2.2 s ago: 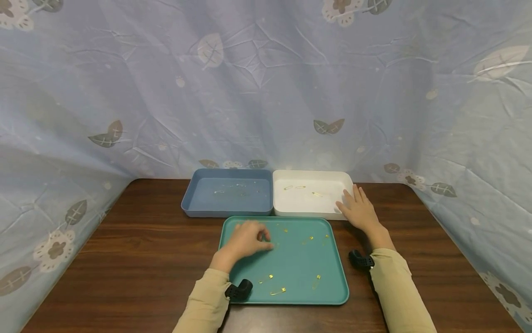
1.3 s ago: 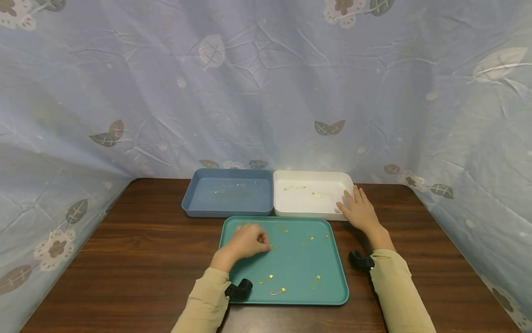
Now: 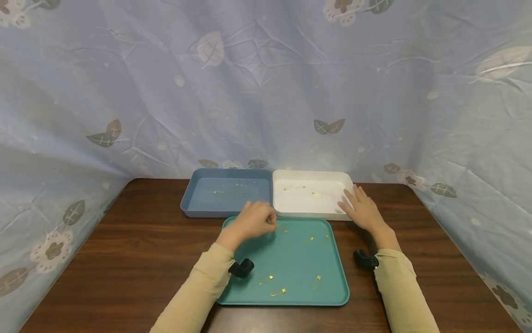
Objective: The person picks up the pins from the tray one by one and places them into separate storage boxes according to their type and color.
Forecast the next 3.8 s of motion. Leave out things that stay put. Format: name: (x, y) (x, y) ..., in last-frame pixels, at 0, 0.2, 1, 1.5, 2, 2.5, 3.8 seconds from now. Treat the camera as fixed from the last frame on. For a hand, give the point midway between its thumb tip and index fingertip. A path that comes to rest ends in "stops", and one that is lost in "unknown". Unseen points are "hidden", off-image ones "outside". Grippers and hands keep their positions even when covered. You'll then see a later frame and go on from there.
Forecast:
left hand: (274, 226) (278, 221) (294, 192) (303, 182) (308, 179) (316, 177) (320, 176)

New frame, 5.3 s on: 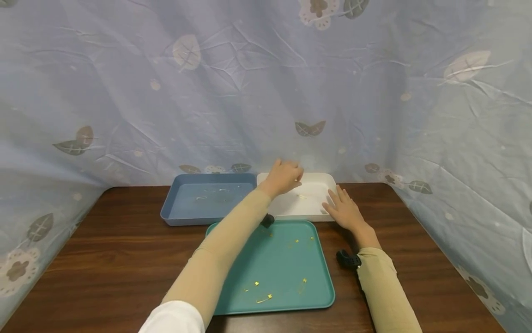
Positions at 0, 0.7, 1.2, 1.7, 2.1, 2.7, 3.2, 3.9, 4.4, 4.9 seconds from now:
gold safety pin: (269, 236) (269, 236) (269, 236) (269, 236) (269, 236) (269, 236) (269, 236) (268, 234) (269, 227) (268, 217)
left hand: (298, 182) (284, 188) (274, 201) (266, 215) (263, 225) (263, 230) (262, 231) (260, 234) (261, 229) (261, 220)

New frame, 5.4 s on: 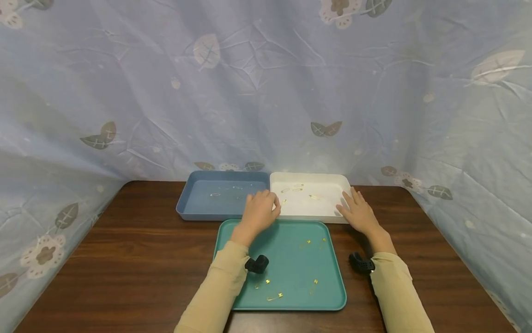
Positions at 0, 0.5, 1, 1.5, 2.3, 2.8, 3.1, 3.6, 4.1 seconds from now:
gold safety pin: (282, 203) (284, 191) (288, 185) (289, 183) (291, 184) (289, 185) (281, 186) stops
left hand: (275, 205) (277, 193) (280, 187) (279, 183) (284, 176) (283, 174) (281, 173) (278, 172) (270, 174)

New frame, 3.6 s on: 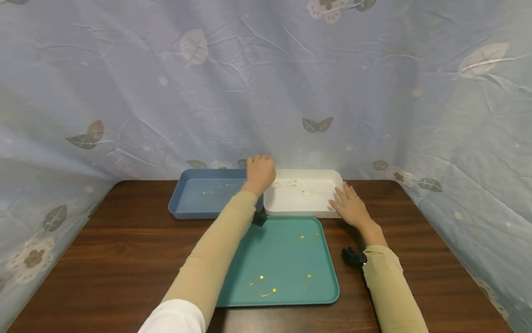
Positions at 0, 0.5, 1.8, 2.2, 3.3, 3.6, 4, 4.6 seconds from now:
left hand: (270, 169) (262, 171) (246, 212) (248, 229) (252, 282) (251, 282) (250, 279) (253, 272)

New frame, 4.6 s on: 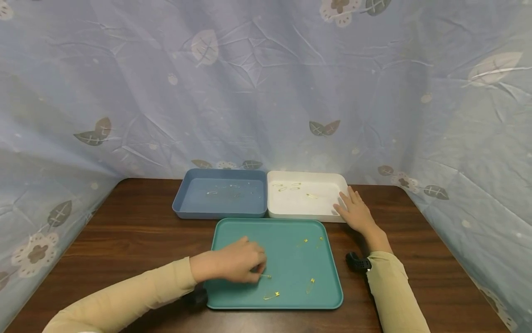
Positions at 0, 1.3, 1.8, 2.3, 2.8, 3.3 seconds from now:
gold safety pin: (265, 276) (294, 206) (307, 188) (315, 180) hidden hidden
left hand: (257, 275) (284, 202) (298, 185) (311, 177) (312, 168) unknown

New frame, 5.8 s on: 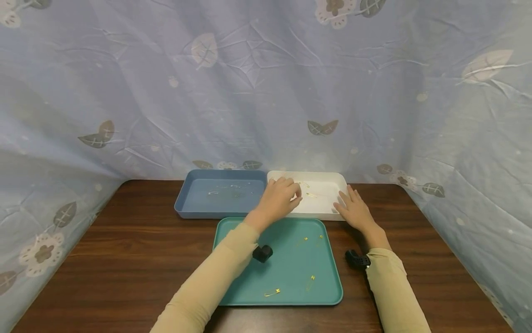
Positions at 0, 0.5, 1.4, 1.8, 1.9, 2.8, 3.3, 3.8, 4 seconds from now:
gold safety pin: (302, 240) (302, 240) (302, 240) (302, 240) (302, 240) (305, 242) (302, 232) (301, 217) (301, 210)
left hand: (298, 197) (296, 206) (297, 225) (299, 239) (299, 241) (298, 243) (295, 231) (295, 214) (295, 209)

